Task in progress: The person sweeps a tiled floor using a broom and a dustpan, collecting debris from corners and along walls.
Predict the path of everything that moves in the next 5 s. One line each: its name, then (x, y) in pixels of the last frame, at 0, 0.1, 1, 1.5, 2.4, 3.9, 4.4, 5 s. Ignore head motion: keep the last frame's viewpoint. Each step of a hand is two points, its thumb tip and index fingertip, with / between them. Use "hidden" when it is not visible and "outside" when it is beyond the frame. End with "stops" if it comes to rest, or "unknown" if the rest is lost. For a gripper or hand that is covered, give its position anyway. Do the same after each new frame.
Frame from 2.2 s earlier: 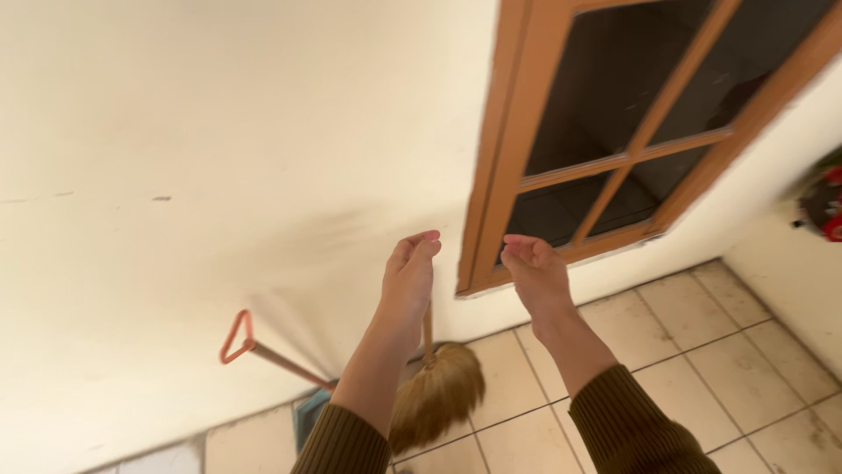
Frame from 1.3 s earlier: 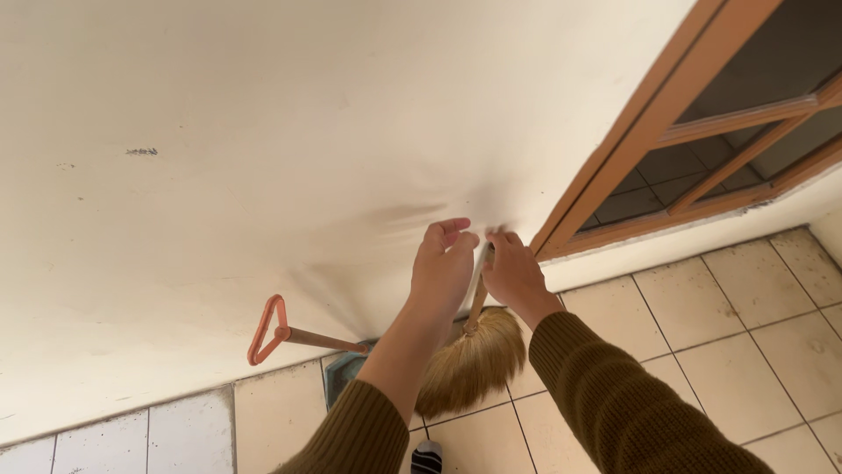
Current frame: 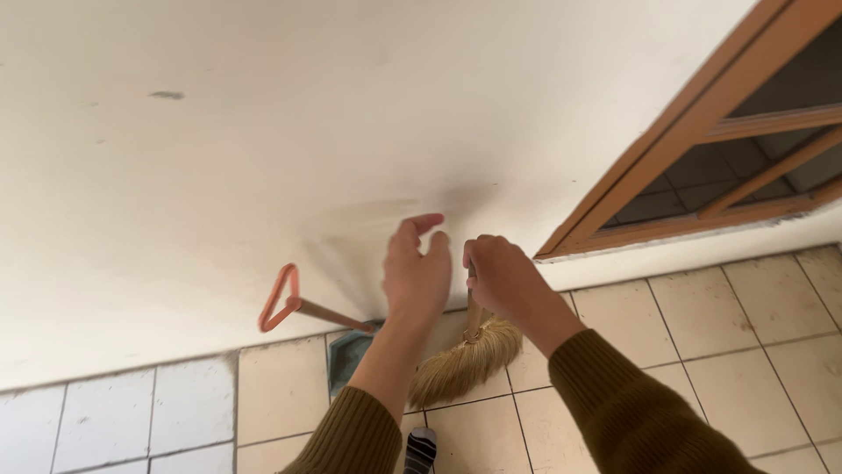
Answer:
straw broom with wooden handle: (472, 334) (457, 335) (526, 356) (796, 388) outside outside outside outside
blue dustpan with long orange handle: (353, 345) (353, 345) (414, 380) (570, 411) (773, 374) (836, 252) (830, 244) (779, 253)
left hand: (439, 235)/(437, 219) (393, 233)/(394, 216) (434, 270)/(433, 275) (603, 261)/(600, 271) outside outside outside outside
right hand: (470, 281)/(473, 271) (459, 275)/(462, 267) (559, 282)/(560, 272) (801, 304)/(804, 292) outside outside outside outside

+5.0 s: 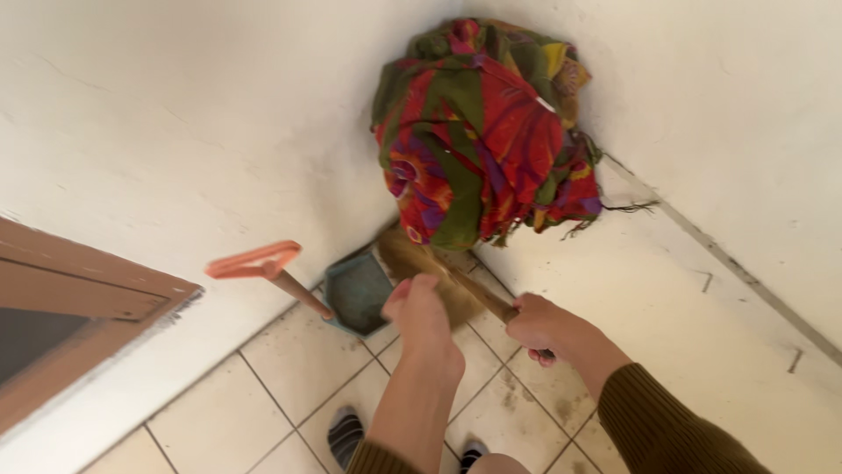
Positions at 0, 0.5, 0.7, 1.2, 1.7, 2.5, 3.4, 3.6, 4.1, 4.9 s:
straw broom with wooden handle: (454, 274) (485, 265) (490, 279) (509, 275) (455, 257) (506, 259) (510, 258) (538, 294) (526, 237) (616, 360)
left hand: (431, 273)/(407, 282) (491, 273)/(465, 278) (496, 283)/(472, 287) (530, 293)/(524, 291) (508, 252)/(522, 263) (580, 278)/(561, 255) (574, 280)/(554, 259) (603, 303)/(591, 290) (556, 247)/(559, 227) (616, 333)/(617, 315)
right hand: (515, 325)/(511, 318) (527, 341)/(525, 306) (554, 368)/(550, 338) (596, 342)/(579, 314) (564, 297)/(548, 288) (635, 268)/(613, 259) (623, 281)/(611, 268) (637, 287)/(630, 284) (629, 266)/(638, 253) (671, 224)/(673, 288)

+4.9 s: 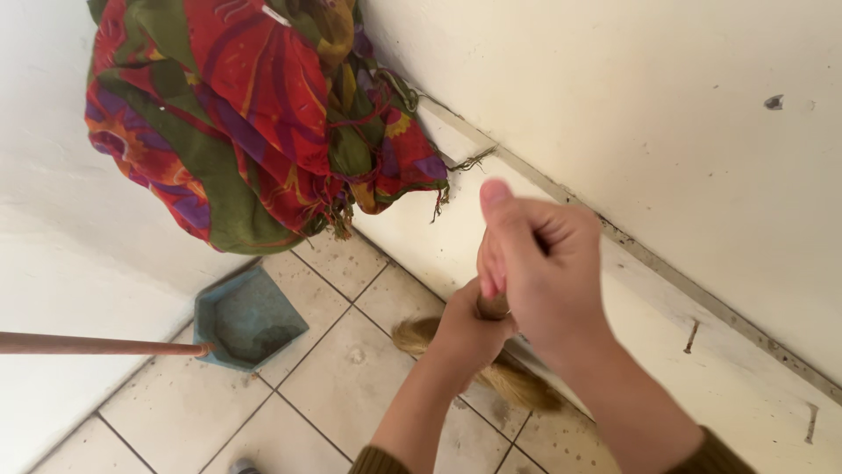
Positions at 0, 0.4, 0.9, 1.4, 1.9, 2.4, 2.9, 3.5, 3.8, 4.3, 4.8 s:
straw broom with wooden handle: (492, 366) (384, 266) (398, 271) (406, 305) (380, 241) (444, 323) (354, 239) (420, 310) (410, 333) (345, 237) (431, 308)
left hand: (517, 317)/(517, 294) (487, 240)/(471, 224) (489, 261)/(479, 246) (525, 263)/(506, 256) (449, 246)/(454, 229) (554, 307)/(538, 297) (452, 234)/(445, 211) (519, 315)/(511, 303) (539, 306)/(520, 297) (413, 241)/(420, 218) (531, 313)/(521, 303)
right hand: (496, 187)/(514, 276) (611, 108)/(586, 220) (555, 164)/(567, 252) (644, 81)/(656, 220) (509, 174)/(520, 255) (543, 178)/(570, 279) (524, 133)/(539, 227) (500, 226)/(530, 298) (538, 160)/(572, 265) (467, 171)/(484, 254) (542, 231)/(569, 303)

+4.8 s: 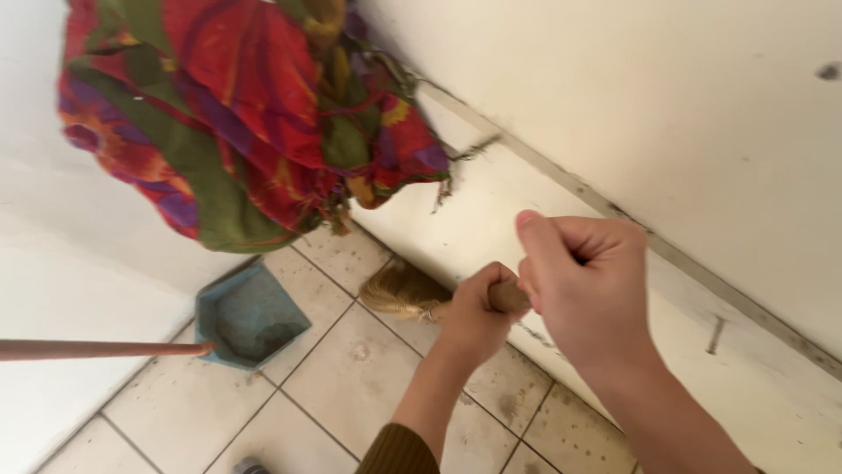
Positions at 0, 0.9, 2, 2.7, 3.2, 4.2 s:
straw broom with wooden handle: (421, 305) (385, 250) (445, 283) (535, 352) (691, 457) (497, 302)
left hand: (528, 306)/(517, 296) (469, 251)/(453, 239) (543, 284)/(533, 267) (612, 373)/(624, 359) (765, 462)/(760, 451) (564, 311)/(563, 297)
right hand: (527, 219)/(557, 293) (539, 174)/(550, 261) (809, 162)/(773, 300) (663, 308)/(701, 385) outside (625, 264)/(672, 339)

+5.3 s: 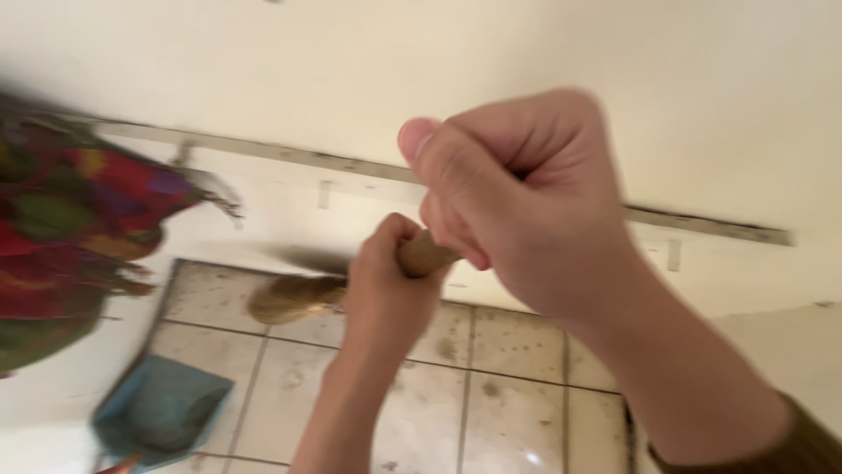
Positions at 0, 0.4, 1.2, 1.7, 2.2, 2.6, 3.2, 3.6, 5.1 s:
straw broom with wooden handle: (329, 300) (210, 266) (440, 320) (603, 414) (622, 363) (575, 403) (666, 374) (594, 418) (685, 452)
left hand: (451, 250)/(425, 249) (324, 240)/(326, 239) (524, 322)/(512, 310) (671, 427)/(672, 428) (653, 429)/(684, 403) outside/(700, 447) outside/(790, 471) outside outside/(750, 469)
right hand: (423, 133)/(486, 241) (243, 223)/(317, 270) (523, 254)/(550, 325) (681, 459)/(727, 457) outside/(721, 468) outside outside outside outside

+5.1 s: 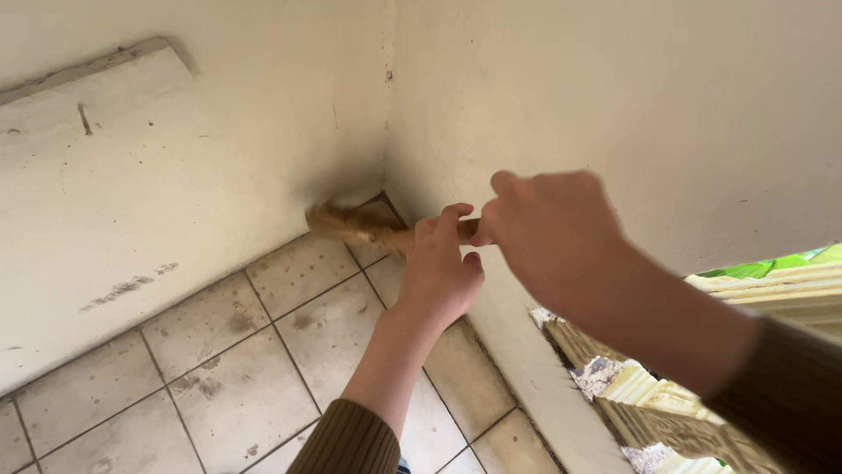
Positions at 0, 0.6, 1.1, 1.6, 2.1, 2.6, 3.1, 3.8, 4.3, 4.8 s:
straw broom with wooden handle: (384, 234) (402, 294) (364, 223) (464, 321) (342, 247) (373, 309) (339, 280) (421, 357) (398, 284) (436, 356)
left hand: (471, 259)/(467, 209) (493, 269)/(474, 222) (442, 182)/(442, 181) (460, 229)/(453, 215) (430, 231)/(426, 217) (450, 263)/(445, 247) (452, 253)/(446, 231) (504, 287)/(481, 267) (497, 257)/(474, 239) (516, 295)/(487, 277)
right hand: (526, 242)/(488, 246) (542, 271)/(532, 283) (497, 224)/(479, 236) (532, 291)/(535, 302) (481, 233)/(474, 242) (537, 319)/(516, 323) (527, 276)/(484, 292) (607, 379)/(551, 360) (564, 301)/(513, 294) (589, 360)/(558, 358)

